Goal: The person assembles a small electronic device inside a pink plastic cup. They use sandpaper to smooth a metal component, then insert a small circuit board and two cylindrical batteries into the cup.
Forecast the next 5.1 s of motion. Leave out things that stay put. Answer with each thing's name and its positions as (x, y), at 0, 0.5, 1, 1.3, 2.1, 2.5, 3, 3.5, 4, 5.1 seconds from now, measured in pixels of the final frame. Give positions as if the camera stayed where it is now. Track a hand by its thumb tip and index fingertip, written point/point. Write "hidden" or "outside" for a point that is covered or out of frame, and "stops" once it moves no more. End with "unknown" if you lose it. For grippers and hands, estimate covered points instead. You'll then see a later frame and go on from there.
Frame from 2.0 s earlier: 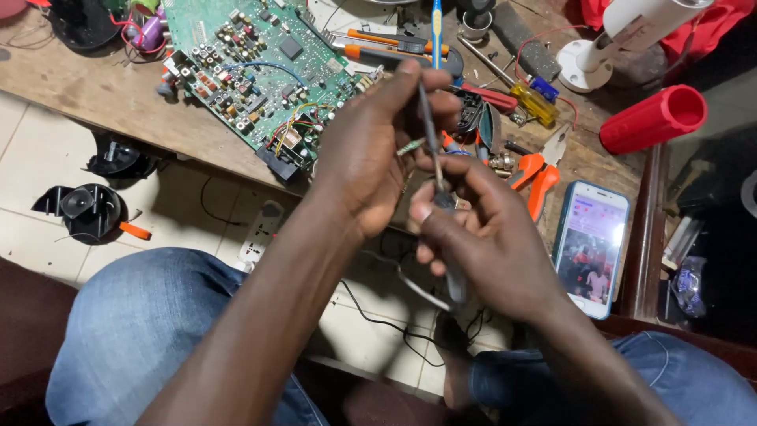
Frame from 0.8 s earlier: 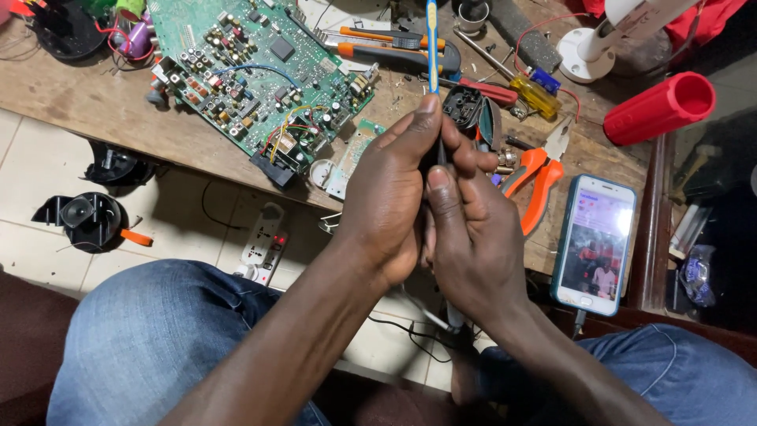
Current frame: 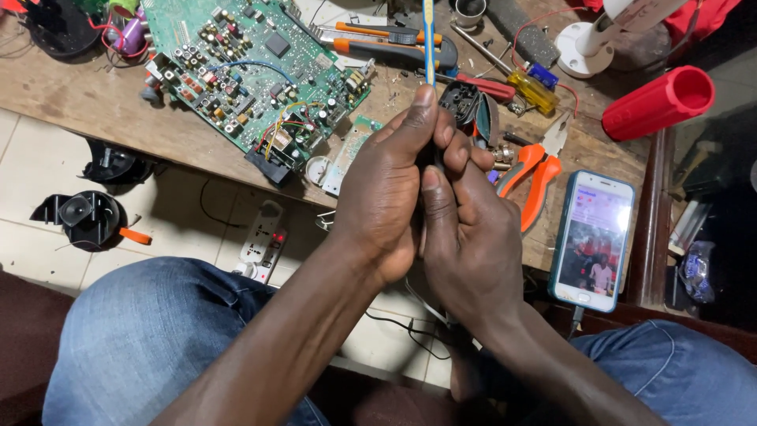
soldering iron with grey handle: (435, 213) (434, 213) (466, 221) (473, 219) (455, 221) (437, 229) (446, 192) (416, 173) stops
left hand: (432, 90)/(441, 141) (424, 89)/(437, 144) (417, 91)/(452, 80) (446, 109)/(454, 81) (418, 90)/(430, 86) (447, 101)/(447, 133) (459, 110)/(475, 146) (420, 86)/(436, 132) stops
right hand: (432, 177)/(427, 142) (429, 179)/(421, 186) (455, 156)/(433, 191) (469, 147)/(447, 192) (444, 165)/(432, 197) (427, 179)/(419, 207) (446, 185)/(452, 175) (584, 187)/(648, 211) (561, 201)/(625, 187) (560, 198)/(623, 173)

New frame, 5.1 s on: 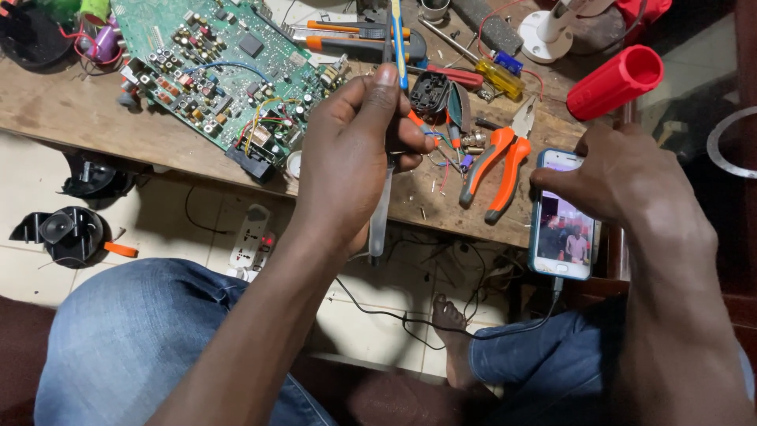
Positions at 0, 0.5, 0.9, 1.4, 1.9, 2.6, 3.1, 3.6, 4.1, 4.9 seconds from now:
soldering iron with grey handle: (387, 154) (388, 150) (384, 151) (388, 153) (388, 152) (400, 146) (435, 116) (379, 94) (331, 99) (340, 72)
orange-handled pliers: (507, 149) (507, 149) (507, 149) (511, 146) (508, 116) (497, 72) stops
left hand: (384, 70)/(404, 113) (382, 68)/(407, 110) (383, 67)/(403, 110) (385, 71)/(405, 111) (387, 69)/(407, 110) (396, 90)/(390, 62) outside outside outside outside
right hand: (532, 175)/(589, 148) (538, 165)/(597, 145) (512, 168)/(531, 164) (502, 176)/(527, 167) (537, 140)/(538, 137) (444, 121)/(418, 142) (438, 161)/(433, 119) (388, 134)/(402, 115) (343, 152)/(358, 122) (364, 173)/(371, 136)

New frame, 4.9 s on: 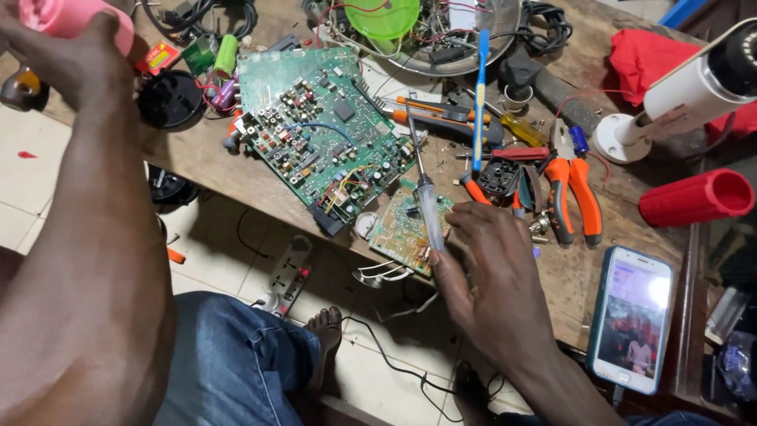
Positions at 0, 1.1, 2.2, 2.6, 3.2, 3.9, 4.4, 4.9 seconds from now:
pink plastic cup with blades: (77, 21) hidden (584, 230) (588, 243) (571, 240) (612, 255) (586, 259) (559, 266)
right hand: (436, 252)/(448, 219) (485, 247)/(487, 234) (571, 233)/(578, 244) (562, 241)/(580, 214) (542, 260)/(550, 250) (656, 245)/(638, 228) (567, 255)/(601, 212) (570, 257)/(580, 227)

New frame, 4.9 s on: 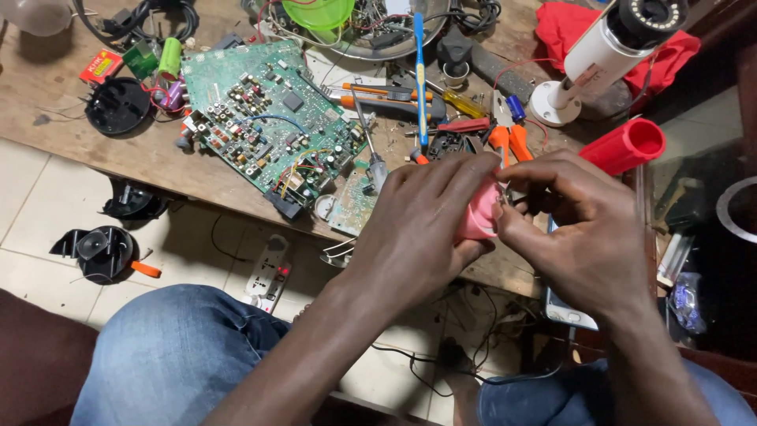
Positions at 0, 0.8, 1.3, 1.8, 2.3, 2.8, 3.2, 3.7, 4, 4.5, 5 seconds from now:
pink plastic cup with blades: (475, 207) (465, 205) (349, 118) (394, 165) (465, 194) (473, 214) (475, 220) (478, 215) (479, 216) (474, 221) (476, 213)
folded brown and teal sandpaper: (476, 154) (476, 154) (476, 154) (480, 152) (547, 155) (550, 176) (549, 179) (562, 168) (550, 169) (541, 165) (551, 178)
left hand: (487, 254)/(497, 163) (479, 226)/(487, 163) (365, 80)/(320, 53) (438, 137)/(389, 115) (500, 219)/(472, 159) (518, 219)/(481, 167) (524, 227)/(483, 175) (529, 246)/(486, 168) (532, 247)/(487, 174) (522, 229)/(491, 173) (524, 235)/(492, 165)
right hand: (495, 205)/(500, 177) (482, 198)/(496, 167) (512, 163)/(516, 156) (481, 152)/(486, 152) (570, 159)/(573, 164) (569, 174)/(534, 157) (532, 186)/(552, 173) (538, 190)/(531, 188) (519, 186)/(525, 181) (540, 172)/(521, 132) (530, 185)/(536, 149)

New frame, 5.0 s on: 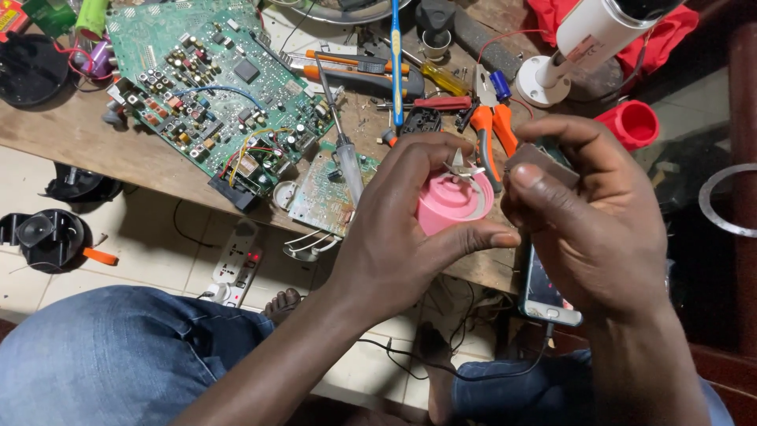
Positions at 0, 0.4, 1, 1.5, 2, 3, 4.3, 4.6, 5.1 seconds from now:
pink plastic cup with blades: (453, 209) (455, 212) (452, 217) (452, 221) (440, 227) (446, 226) (472, 231) (460, 231) (444, 232)
folded brown and teal sandpaper: (542, 169) (502, 171) (490, 174) (503, 179) (488, 179) (519, 167) (551, 160) (522, 162) (531, 137)
left hand: (508, 237)/(473, 151) (513, 252)/(457, 171) (510, 259)/(463, 174) (507, 240)/(468, 174) (435, 163)/(454, 175) (424, 167)/(447, 177) (455, 197)/(484, 177) (456, 195)/(478, 182) (427, 172)/(458, 171)
right hand: (516, 176)/(525, 132) (504, 174)/(514, 166) (478, 172)/(480, 184) (517, 159)/(505, 167) (504, 160)/(486, 172) (539, 155)/(515, 161) (572, 147)/(559, 158) (544, 151)/(527, 163) (529, 155)/(522, 138)

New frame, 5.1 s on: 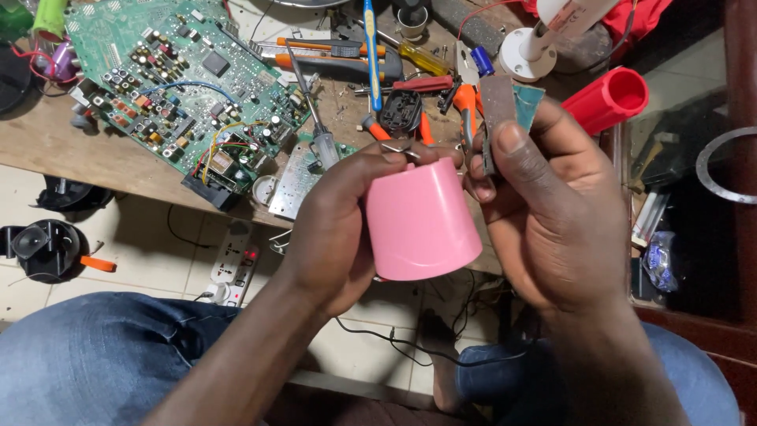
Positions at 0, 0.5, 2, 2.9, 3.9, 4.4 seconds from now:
pink plastic cup with blades: (422, 220) (425, 234) (434, 243) (480, 313) stops
folded brown and teal sandpaper: (504, 114) (576, 99) (551, 157) hidden hidden hidden
left hand: (400, 158)/(433, 155) (406, 170)/(433, 171) (431, 185)/(459, 186) (490, 261)/(508, 271) (500, 270)/(507, 278) (500, 274)/(504, 282)
right hand: (504, 133)/(497, 116) (552, 121)/(575, 114) (551, 124)/(588, 129) (586, 202)/(596, 189) (565, 233)/(564, 240) (565, 238)/(576, 242)

